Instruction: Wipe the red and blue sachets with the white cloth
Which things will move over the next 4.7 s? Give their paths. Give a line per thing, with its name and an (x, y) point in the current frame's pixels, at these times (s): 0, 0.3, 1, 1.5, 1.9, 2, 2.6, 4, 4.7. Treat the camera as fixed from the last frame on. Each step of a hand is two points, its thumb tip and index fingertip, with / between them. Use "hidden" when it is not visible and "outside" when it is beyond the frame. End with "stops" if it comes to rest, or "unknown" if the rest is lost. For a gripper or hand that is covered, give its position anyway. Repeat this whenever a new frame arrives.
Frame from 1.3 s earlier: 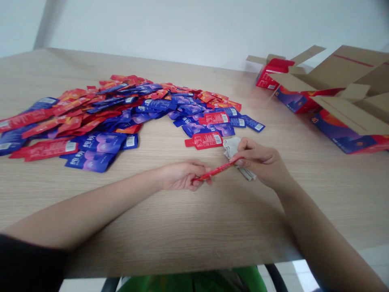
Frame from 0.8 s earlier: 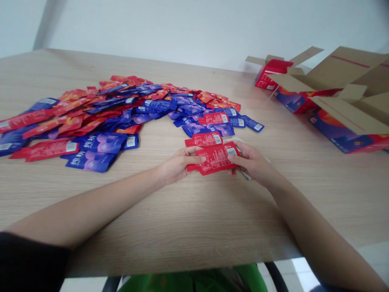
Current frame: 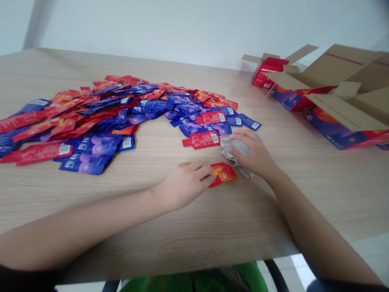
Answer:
white cloth: (237, 152) (235, 150) (257, 147) (230, 165) (227, 167) (238, 165) (219, 170) (237, 166) (275, 153)
left hand: (207, 180)/(210, 180) (207, 197)/(208, 182) (210, 199)/(211, 179) (210, 199)/(211, 179) (207, 201)/(209, 181) (207, 201)/(210, 181) (209, 199)/(208, 181) (210, 200)/(210, 179) (222, 199)/(222, 173)
right hand: (229, 150)/(228, 142) (228, 153)/(231, 139) (255, 151)/(248, 138) (229, 174)/(223, 157) (225, 178)/(225, 157) (238, 174)/(237, 154) (221, 179)/(214, 162) (240, 173)/(240, 155) (260, 156)/(262, 144)

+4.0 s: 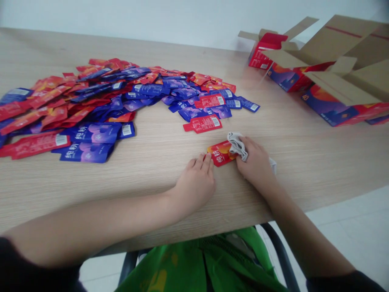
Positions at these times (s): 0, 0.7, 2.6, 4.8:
red sachet: (224, 152) (229, 151) (240, 146) (240, 146)
white cloth: (238, 147) (278, 127) (212, 148) (240, 144)
left hand: (214, 179)/(213, 161) (227, 176)/(225, 154) unknown
right hand: (241, 154)/(240, 137) (263, 132)/(264, 121) (224, 142)/(218, 134) unknown

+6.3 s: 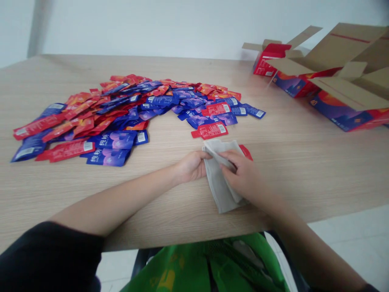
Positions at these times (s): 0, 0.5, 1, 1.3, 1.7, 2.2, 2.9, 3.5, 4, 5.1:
red sachet: (246, 152) (246, 152) (246, 152) hidden hidden hidden hidden (232, 157) (245, 149) (225, 165)
white cloth: (223, 175) (226, 170) (229, 168) (236, 162) (230, 158) (233, 163) (240, 164) (268, 130) (226, 154) (230, 152)
left hand: (212, 160)/(224, 154) (212, 153)/(225, 155) (222, 162)/(227, 149) (225, 152)/(230, 142) (226, 158)/(230, 149) (220, 155)/(214, 160) (227, 159)/(217, 167) (213, 167)/(220, 155) (217, 182)/(220, 169) (220, 187)/(221, 166)
right hand: (223, 165)/(215, 155) (216, 182)/(205, 171) (244, 161)/(243, 146) (243, 158)/(235, 155) (242, 145)/(238, 140) (250, 160)/(262, 164) (272, 152)/(251, 153) (273, 132)/(265, 132) (234, 170)/(219, 156) (237, 168)/(225, 152)

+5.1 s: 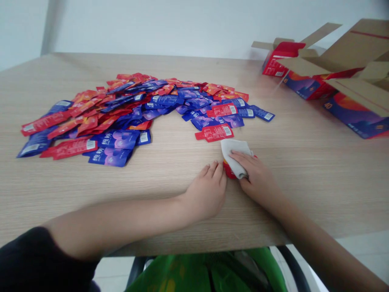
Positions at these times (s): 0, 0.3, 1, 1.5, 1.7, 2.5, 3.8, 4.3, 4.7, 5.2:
red sachet: (230, 170) (235, 168) (258, 159) (230, 167) (226, 170) (254, 163) (223, 156) (228, 150) (224, 154) (226, 151)
white cloth: (236, 156) (247, 158) (236, 160) (243, 160) (236, 162) (229, 164) (228, 146) (238, 139) (229, 143) (233, 141)
left hand: (224, 192)/(226, 171) (224, 191)/(225, 172) (224, 192)/(227, 171) (225, 194)/(226, 173) (225, 196)/(226, 174) (229, 200)/(226, 176) (223, 183)/(219, 159) stops
right hand: (243, 174)/(230, 156) (254, 180)/(235, 157) (228, 178)/(228, 159) (234, 179)/(235, 156) (234, 182)/(232, 158) (232, 187)/(227, 162) (230, 164)/(224, 142) (235, 159)/(233, 137) (231, 161)/(228, 140) (234, 159)/(231, 138)

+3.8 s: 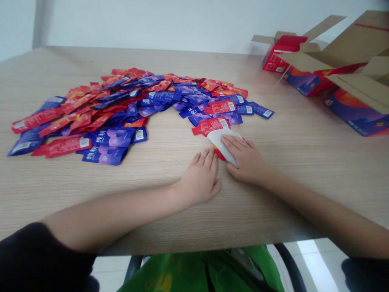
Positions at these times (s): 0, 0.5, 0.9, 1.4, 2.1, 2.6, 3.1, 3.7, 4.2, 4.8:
red sachet: (220, 154) (226, 148) (221, 152) (224, 149) (221, 151) (217, 154) (241, 138) (239, 139) (238, 139) (225, 149)
white cloth: (226, 144) (236, 137) (227, 141) (231, 139) (228, 140) (222, 144) (221, 144) (218, 145) (217, 146) (232, 137)
right hand: (228, 163)/(222, 140) (232, 157)/(231, 135) (229, 159)/(226, 138) (232, 157)/(229, 136) (229, 159)/(224, 139) (227, 165)/(218, 144) (227, 164)/(218, 144) (225, 166)/(215, 146) (226, 167)/(214, 146) (234, 155)/(227, 137)

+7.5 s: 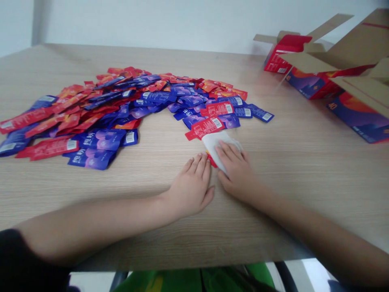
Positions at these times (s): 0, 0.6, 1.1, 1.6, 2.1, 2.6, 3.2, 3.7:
red sachet: (212, 161) (236, 149) stops
white cloth: (219, 148) (211, 153) stops
right hand: (221, 169)/(216, 149) (216, 177)/(208, 155) (216, 175)/(208, 154) (216, 176)/(209, 153) (216, 175)/(208, 153) (217, 175)/(210, 152) stops

